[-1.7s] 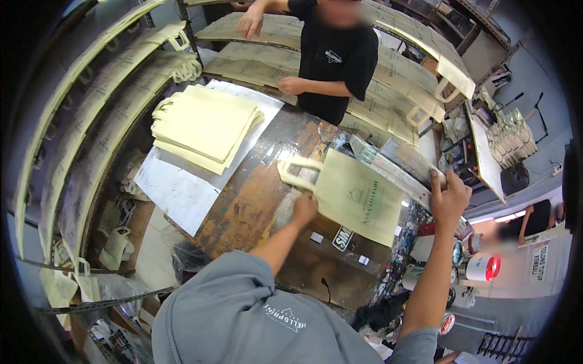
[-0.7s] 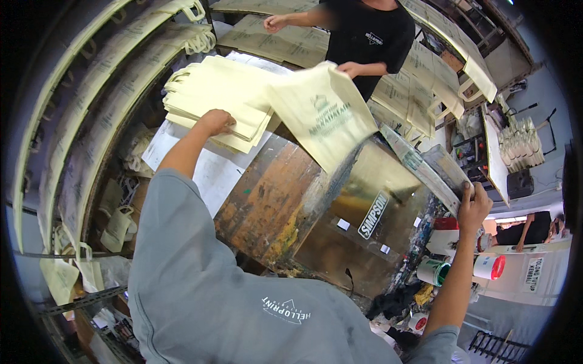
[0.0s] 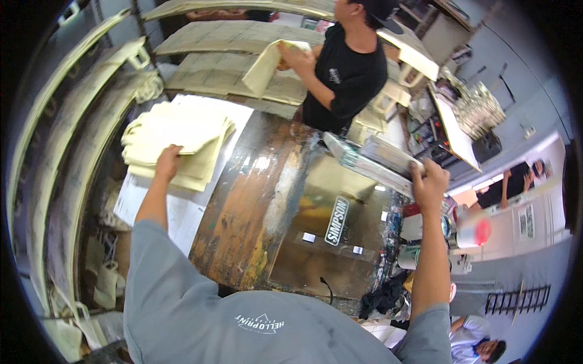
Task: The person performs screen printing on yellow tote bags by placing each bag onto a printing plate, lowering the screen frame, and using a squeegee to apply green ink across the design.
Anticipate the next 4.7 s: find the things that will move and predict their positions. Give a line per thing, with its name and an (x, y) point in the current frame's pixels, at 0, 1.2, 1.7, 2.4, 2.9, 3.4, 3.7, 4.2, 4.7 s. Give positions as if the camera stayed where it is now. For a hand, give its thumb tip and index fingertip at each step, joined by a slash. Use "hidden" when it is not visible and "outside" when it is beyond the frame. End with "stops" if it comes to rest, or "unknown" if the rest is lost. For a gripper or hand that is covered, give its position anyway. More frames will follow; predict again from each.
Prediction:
wooden squeegee: (392, 157) (391, 143) (388, 132) (393, 130) (392, 136) (390, 142) (392, 139) (394, 129) (357, 203)
screen printing frame with green mesh: (373, 169) (398, 169) (398, 160) (400, 154) (385, 156) (389, 167) (394, 165) (403, 159) (365, 197)
small bunch of yellow tote bags: (178, 132) (336, 198) (331, 198) (331, 208) (335, 206) (336, 202) (339, 204) (326, 209) (292, 183)
left hand: (176, 159)/(182, 150) (350, 236)/(352, 229) (354, 189)/(353, 173) (344, 196)/(351, 171) (297, 236)/(305, 224) (293, 227)/(303, 221) (326, 218)/(322, 208) (338, 183)/(340, 166) (294, 211)/(313, 217)
right hand: (412, 163)/(423, 170) (409, 146)/(418, 156) (405, 136)/(415, 143) (412, 125)/(417, 141) (414, 134)/(423, 146) (413, 147)/(421, 157) (410, 146)/(420, 151) (411, 130)/(419, 138) (373, 220)/(382, 201)

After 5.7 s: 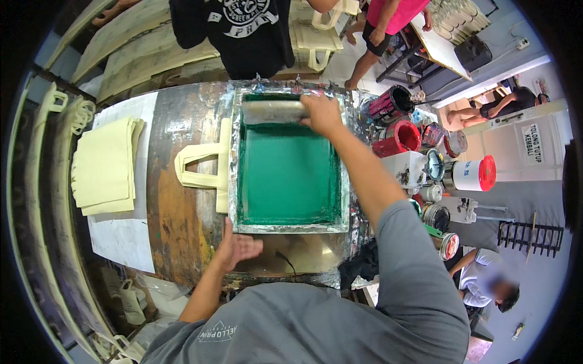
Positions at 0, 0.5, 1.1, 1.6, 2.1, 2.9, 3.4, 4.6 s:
wooden squeegee: (281, 112) (284, 102) (286, 134) (284, 187) (279, 214) (272, 91) (275, 95) (282, 175)
screen printing frame with green mesh: (288, 162) (289, 164) (289, 164) (289, 164) (290, 166) (286, 131) (286, 137) (285, 178)
yellow tote bag: hidden hidden hidden hidden hidden (277, 176) (201, 150) (80, 93)
left hand: (227, 218)/(252, 234) (283, 109)/(263, 98) (284, 140)/(262, 132) (282, 196)/(261, 185) (243, 228)/(233, 207) (232, 189)/(216, 188) (132, 147)/(129, 147) (198, 222)/(240, 205)
right hand: (305, 121)/(303, 102) (302, 114)/(300, 95) (305, 142)/(304, 125) (304, 200)/(304, 184) (295, 227)/(303, 213) (302, 92)/(345, 83) (305, 97)/(347, 91) (314, 192)/(321, 165)

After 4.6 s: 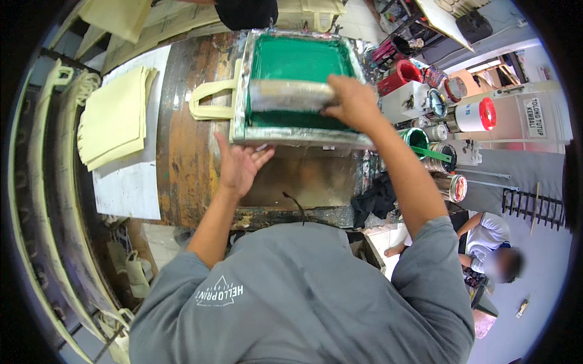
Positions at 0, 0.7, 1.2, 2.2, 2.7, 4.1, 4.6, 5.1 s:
wooden squeegee: (296, 96) (297, 68) (292, 50) (295, 124) (300, 127) outside outside outside
screen printing frame with green mesh: (301, 89) (301, 93) (300, 94) (300, 94) (305, 89) (309, 32) (310, 18) (307, 22)
small bunch of yellow tote bags: (219, 98) (219, 98) (219, 98) (219, 98) (219, 98) (286, 100) (289, 101) (293, 103)
left hand: (214, 132)/(255, 128) (226, 144)/(257, 151) (294, 54)/(273, 45) (294, 130)/(276, 114) (259, 147)/(239, 127) (286, 153)/(291, 131) (311, 147)/(313, 126) (324, 162)/(321, 129)
right hand: (326, 111)/(332, 85) (315, 77)/(315, 63) (310, 62)/(308, 46) (316, 135)/(315, 119) (308, 138)/(329, 122) outside outside outside

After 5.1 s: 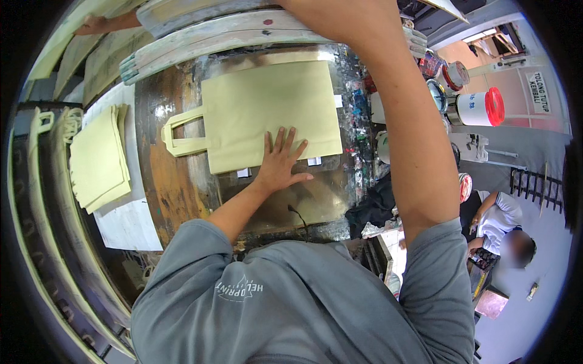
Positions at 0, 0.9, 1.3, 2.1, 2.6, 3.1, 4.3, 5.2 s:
wooden squeegee: (210, 11) hidden hidden (278, 151) (261, 63) (261, 44) (279, 152) (263, 106)
screen printing frame with green mesh: (251, 36) (237, 43) (233, 54) (274, 104) (275, 109) (273, 108) (273, 108) (261, 100)
small bunch of yellow tote bags: (271, 115) (275, 121) (181, 132) stops
yellow tote bag: (271, 115) (275, 121) (181, 132) stops
left hand: (312, 177)/(305, 140) (306, 83)/(295, 61) (217, 126)/(219, 97) (207, 178)/(243, 169) (227, 182)/(252, 199) (260, 49)/(238, 44) (271, 161)/(248, 156) (201, 154)/(181, 134)
right hand: outside outside (254, 12)/(311, 12) (298, 159)/(301, 146) (284, 72)/(285, 52) (288, 53)/(283, 33) (309, 159)/(308, 142) (292, 114)/(330, 93)

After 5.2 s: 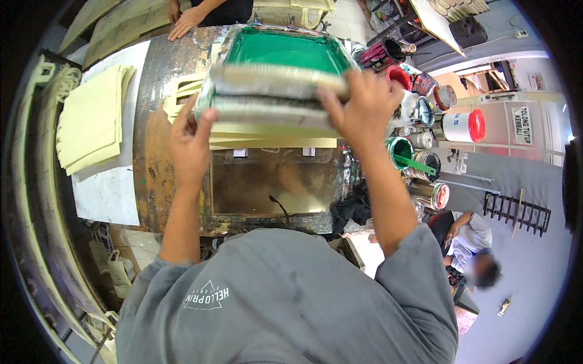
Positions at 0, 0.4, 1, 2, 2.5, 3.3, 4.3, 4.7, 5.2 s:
wooden squeegee: (284, 82) (283, 9) (259, 4) (270, 117) (272, 140) (274, 45) (281, 86) (280, 128) (275, 143)
screen printing frame with green mesh: (282, 77) (282, 47) (267, 41) (280, 92) (278, 96) stops
yellow tote bag: (264, 133) (262, 100) (143, 104) (82, 12) (82, 12) hidden hidden hidden hidden
left hand: (212, 118)/(192, 98) (216, 131)/(193, 130) (94, 110)/(82, 115) (174, 147)/(223, 141) (199, 150)/(234, 148) (256, 79)/(242, 70) (274, 91)/(247, 83) (272, 135)/(247, 127) (232, 167)/(217, 143)
right hand: (310, 93)/(343, 83) (331, 7)/(362, 5) (318, 2)/(351, 14) (300, 128)/(301, 103) (294, 148)/(298, 135) (297, 54)/(297, 40) (308, 100)/(313, 82) (306, 139)/(313, 123) (307, 154)/(306, 138)

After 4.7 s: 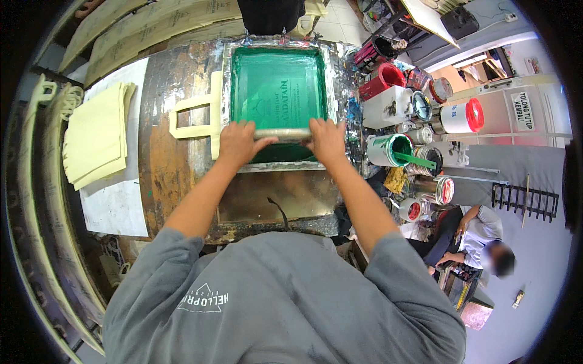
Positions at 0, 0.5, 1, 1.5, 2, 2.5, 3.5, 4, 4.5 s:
wooden squeegee: (281, 135) (276, 150) (272, 47) (278, 19) (273, 32) (268, 7) (280, 145) (271, 97) (274, 54)
screen printing frame with green mesh: (278, 105) (277, 106) (269, 72) (279, 47) (280, 59) (278, 38) (279, 103) (278, 106) (281, 100)
small bunch of yellow tote bags: (200, 116) (200, 116) (200, 116) (200, 116) (200, 116) (270, 114) (199, 115) stops
yellow tote bag: (200, 116) (200, 116) (200, 116) (261, 105) (149, 108) (149, 108) hidden hidden hidden
left hand: (273, 142)/(249, 136) (237, 175)/(221, 152) (227, 134)/(197, 128) (194, 116)/(189, 120) (208, 131)/(188, 110) (301, 179)/(295, 148) (207, 159)/(237, 156) (206, 163)/(236, 164) (233, 104)/(223, 105)
right hand: (307, 144)/(313, 129) (309, 158)/(307, 143) (313, 51)/(342, 52) (318, 18)/(348, 28) (314, 30)/(346, 40) outside/(340, 14) (309, 156)/(310, 140) (301, 99)/(297, 91) (299, 63)/(298, 47)

